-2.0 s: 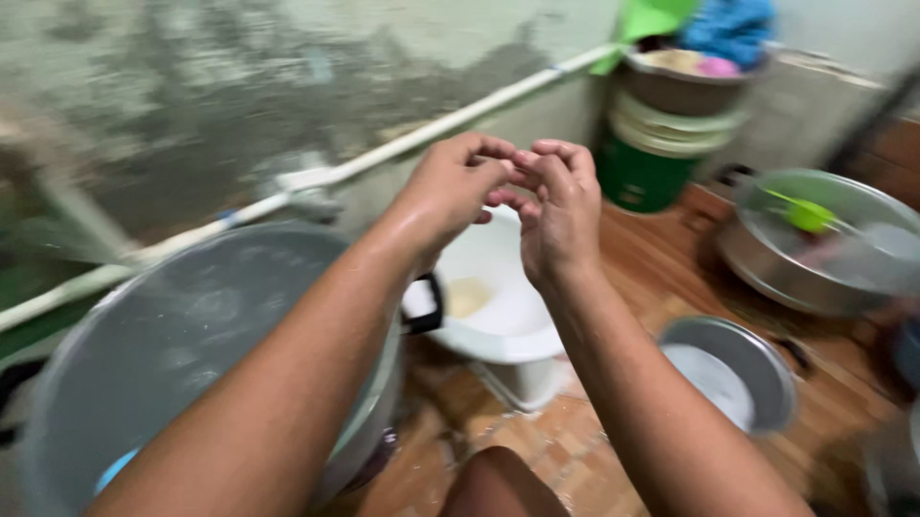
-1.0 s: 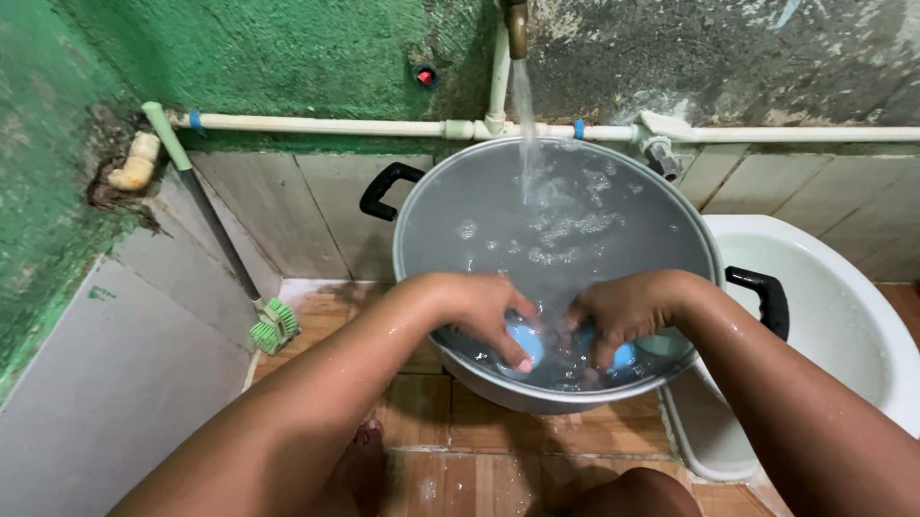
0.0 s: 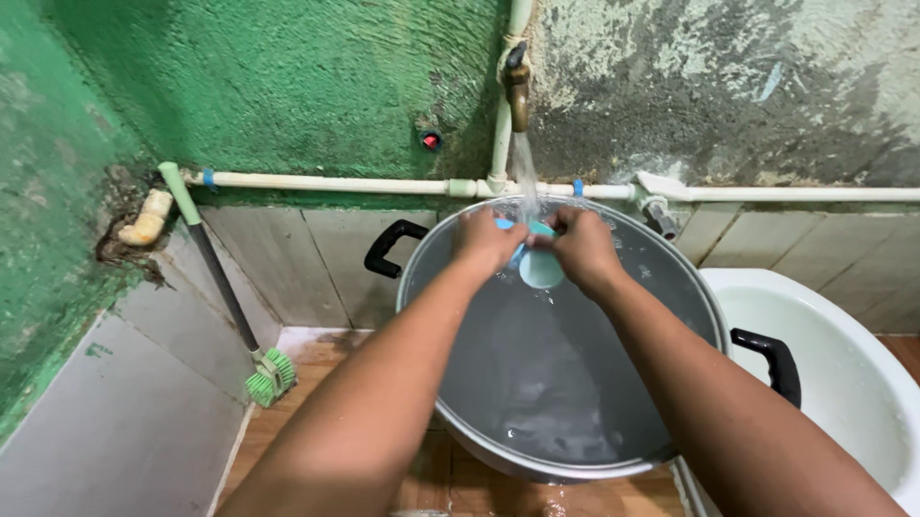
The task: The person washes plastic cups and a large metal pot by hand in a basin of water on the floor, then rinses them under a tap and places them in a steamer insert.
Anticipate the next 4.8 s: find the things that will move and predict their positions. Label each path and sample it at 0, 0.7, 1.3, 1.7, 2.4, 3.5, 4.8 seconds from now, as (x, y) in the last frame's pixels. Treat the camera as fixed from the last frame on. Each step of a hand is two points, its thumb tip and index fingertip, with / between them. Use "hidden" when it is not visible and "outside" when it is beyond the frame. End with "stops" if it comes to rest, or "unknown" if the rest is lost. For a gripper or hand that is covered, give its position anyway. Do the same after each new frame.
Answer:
bunch of small blue plastic cups: (522, 236) (547, 233) (543, 226) (556, 209) (550, 216) (544, 206) (541, 209)
small pale green plastic cup: (542, 269) (542, 269) (542, 269) (542, 269) (542, 269) (510, 280) (533, 201)
left hand: (518, 233)/(493, 221) (539, 206)/(532, 203) (527, 189)/(526, 193) (558, 165)/(531, 167) (512, 165)/(504, 168) (515, 258)/(508, 261) (562, 157)/(562, 184)
right hand: (531, 244)/(553, 233) (544, 215)/(552, 200) (547, 213)/(543, 209) (578, 167)/(545, 181) (540, 174)/(528, 180) (535, 180)/(534, 169) (531, 224)/(528, 236)

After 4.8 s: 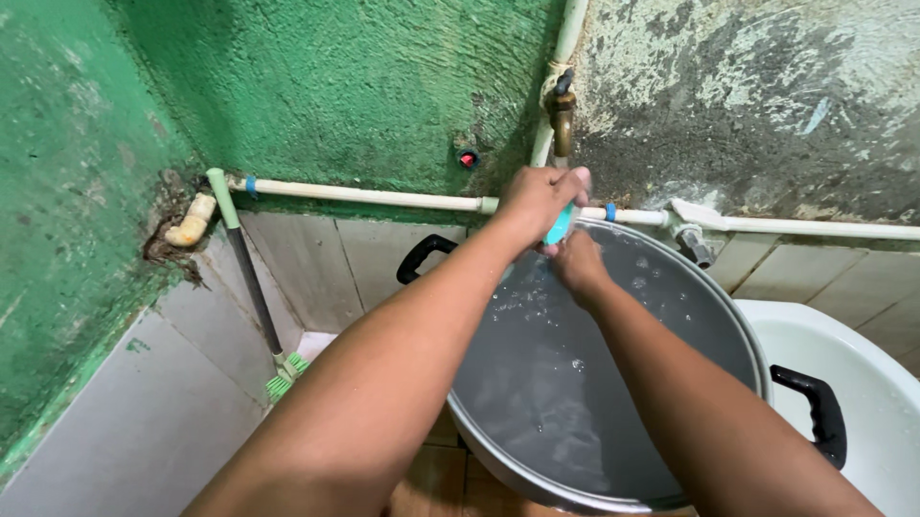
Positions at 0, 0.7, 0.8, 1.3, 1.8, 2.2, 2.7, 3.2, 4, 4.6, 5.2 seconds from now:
bunch of small blue plastic cups: (561, 227) (556, 240) (558, 251) (580, 268) (752, 313) outside outside outside hidden hidden hidden
small pale green plastic cup: (558, 224) (573, 216) (576, 215) (586, 209) outside outside hidden hidden hidden hidden hidden
brass tap's handle: (563, 82) (563, 82) (563, 82) (563, 82) (563, 82) (563, 82) (563, 82) (563, 82) (563, 82) (563, 82) (471, 90)
left hand: (584, 176)/(582, 203) (545, 192)/(532, 192) (559, 184)/(542, 192) (592, 201)/(575, 202) (788, 212)/(777, 189) outside outside outside (898, 298)/(887, 291) (474, 132)/(467, 119) (485, 136)/(496, 137)
right hand: (548, 240)/(545, 252) (551, 202)/(556, 217) (562, 197)/(565, 216) (609, 203)/(584, 220) (821, 212)/(776, 225) outside outside outside (890, 308)/(897, 298) (496, 31)/outside (456, 99)/(465, 84)

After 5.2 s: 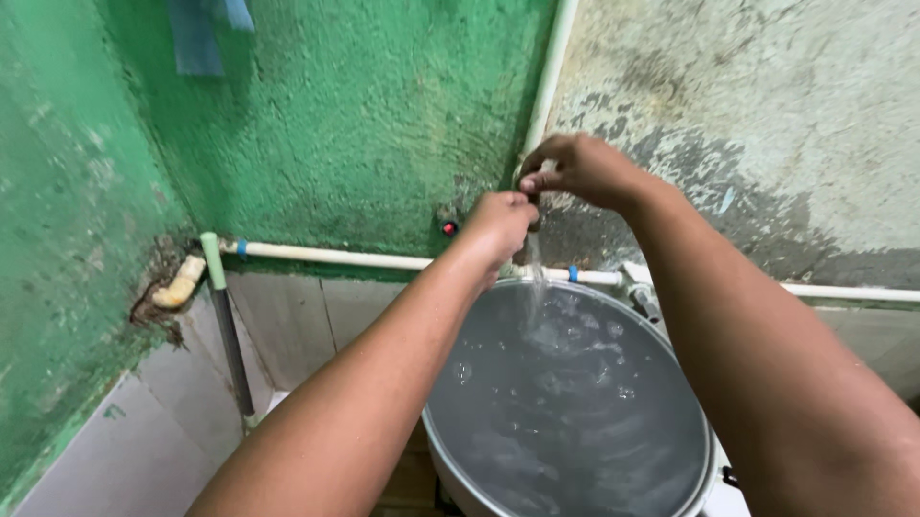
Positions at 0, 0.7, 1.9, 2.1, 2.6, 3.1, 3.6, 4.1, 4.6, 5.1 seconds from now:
large metal pot with black handles: (569, 409) (569, 409) (569, 409) (569, 409) (569, 409) (569, 409) (577, 384) (574, 413) outside outside
brass tap's handle: (529, 181) hidden (568, 181) (568, 181) (568, 181) (568, 181) (568, 181) (568, 181) (568, 181) hidden
left hand: (533, 216)/(539, 216) (488, 350)/(481, 320) (590, 420)/(586, 422) (551, 409)/(547, 410) outside (566, 390)/(579, 369) (493, 329)/(492, 307) (478, 342)/(483, 326) (565, 403)/(571, 387) (586, 448)/(595, 432)
right hand: (521, 188)/(522, 176) (620, 348)/(630, 329) (636, 420)/(625, 415) (615, 454)/(595, 442) outside outside (674, 512)/(696, 516) outside outside outside

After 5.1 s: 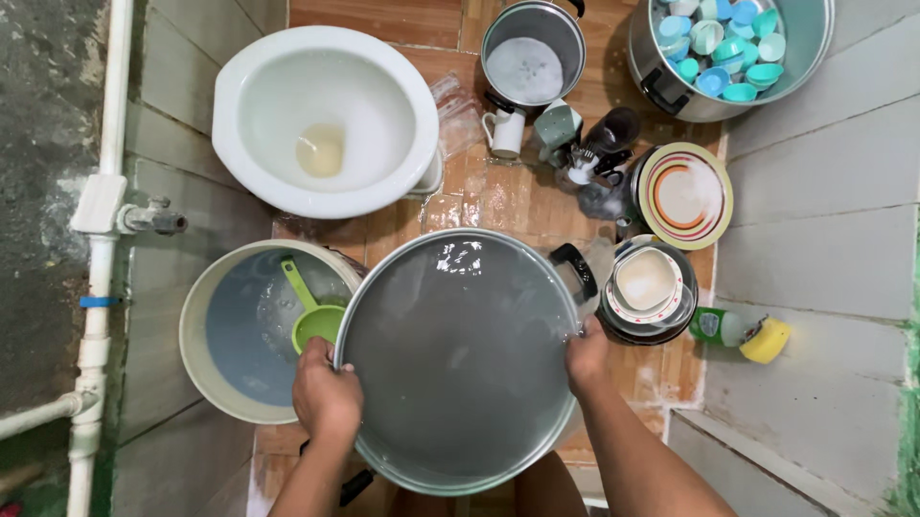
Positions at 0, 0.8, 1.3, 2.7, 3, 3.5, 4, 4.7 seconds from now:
large metal pot with black handles: (460, 360) (466, 362) (477, 364) (511, 359) (517, 356) (533, 360) (540, 315) (564, 251)
left hand: (346, 367)/(332, 355) (358, 358)/(346, 338) (369, 347)/(360, 329) (422, 302)/(408, 285) (434, 289)/(427, 281) (433, 316)/(425, 310) (495, 221)/(492, 242) (642, 265)/(629, 256)
right hand: (569, 334)/(569, 326) (570, 349)/(565, 332) (575, 354)/(569, 333) (585, 366)/(589, 359) (598, 373)/(597, 354) (617, 368)/(608, 348) (606, 356)/(605, 337) (641, 239)/(627, 248)

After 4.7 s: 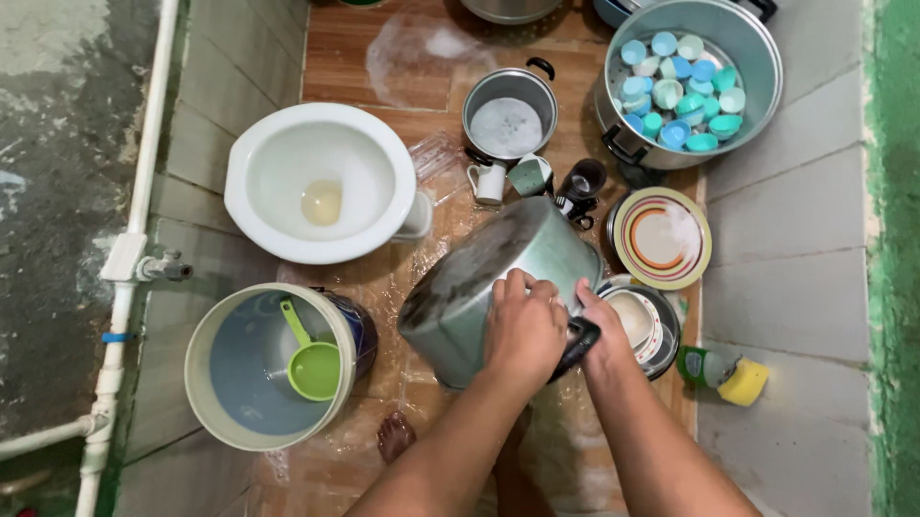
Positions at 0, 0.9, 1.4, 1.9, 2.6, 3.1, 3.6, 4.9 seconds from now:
large metal pot with black handles: (500, 294) (359, 350) (272, 380) (242, 396) (230, 402) stops
white mug: (487, 182) (487, 182) (487, 182) (487, 182) (487, 182) (487, 182) (487, 182) (466, 208)
left hand: (558, 306)/(552, 298) (247, 357)/(249, 346) (178, 482)/(161, 480) (154, 494)/(128, 493) (184, 447)/(184, 430) (292, 313)/(294, 299) (417, 215)/(417, 204) (457, 220)/(439, 189)
right hand: (584, 281)/(574, 290) (337, 391)/(333, 361) (278, 514)/(248, 513) outside (312, 360)/(315, 327) (368, 299)/(368, 267) (461, 215)/(457, 194) (452, 205)/(452, 195)

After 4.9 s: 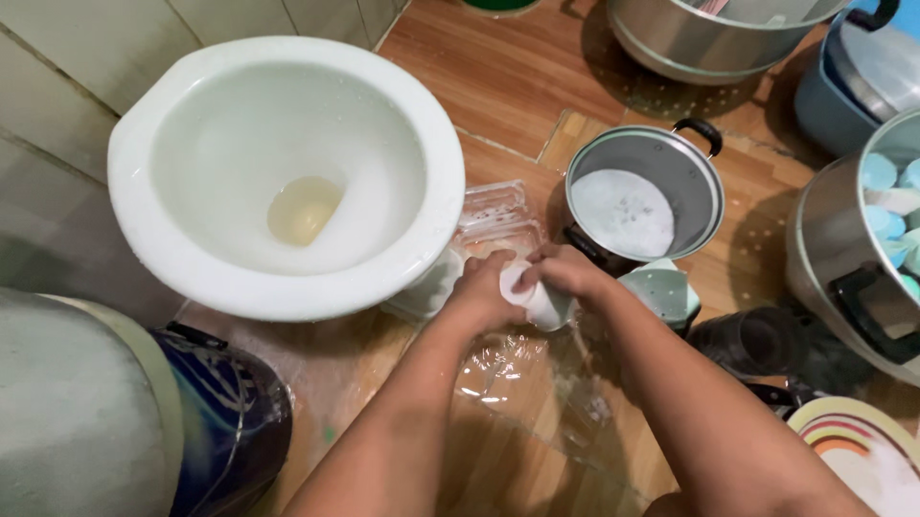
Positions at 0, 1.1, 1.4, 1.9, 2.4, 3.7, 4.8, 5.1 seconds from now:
white mug: (535, 293) (518, 276) (532, 279) (502, 278) hidden outside hidden hidden
clear plastic container: (496, 218) (534, 239) (569, 302) (597, 327) hidden outside hidden hidden
metal steamer insert holding cups: (865, 251) (865, 251) (865, 251) (865, 251) (865, 251) (865, 251) (865, 251) outside
left hand: (524, 317)/(513, 251) (523, 307)/(516, 238) (534, 315)/(527, 242) (520, 336)/(465, 213) unknown
right hand: (522, 286)/(526, 268) (537, 256)/(548, 267) (575, 265)/(574, 259) (598, 245)/(582, 235) unknown

